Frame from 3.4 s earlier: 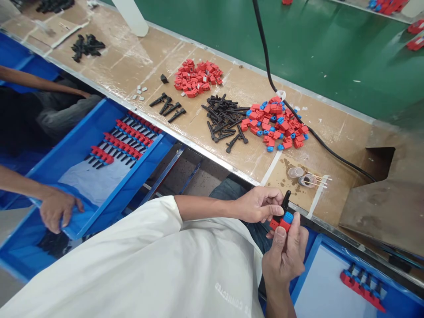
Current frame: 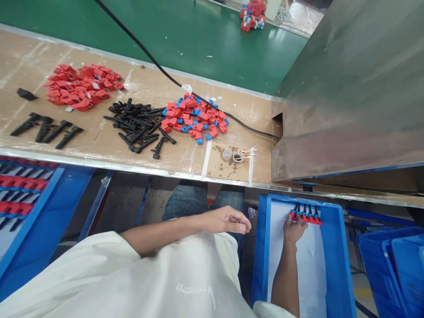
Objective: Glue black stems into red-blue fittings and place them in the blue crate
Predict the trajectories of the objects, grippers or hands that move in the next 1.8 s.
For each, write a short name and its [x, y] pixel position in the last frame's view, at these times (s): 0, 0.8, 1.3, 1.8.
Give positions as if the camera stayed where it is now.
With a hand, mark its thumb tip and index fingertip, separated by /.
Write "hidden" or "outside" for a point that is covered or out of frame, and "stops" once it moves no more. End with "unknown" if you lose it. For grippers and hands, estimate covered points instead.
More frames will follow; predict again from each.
left hand: [247, 230]/[251, 232] [248, 233]/[246, 236] [241, 236]/[244, 233] [185, 132]/[195, 130]
right hand: [290, 214]/[296, 216] [290, 215]/[295, 216] [291, 226]/[299, 226] [243, 201]/[246, 202]

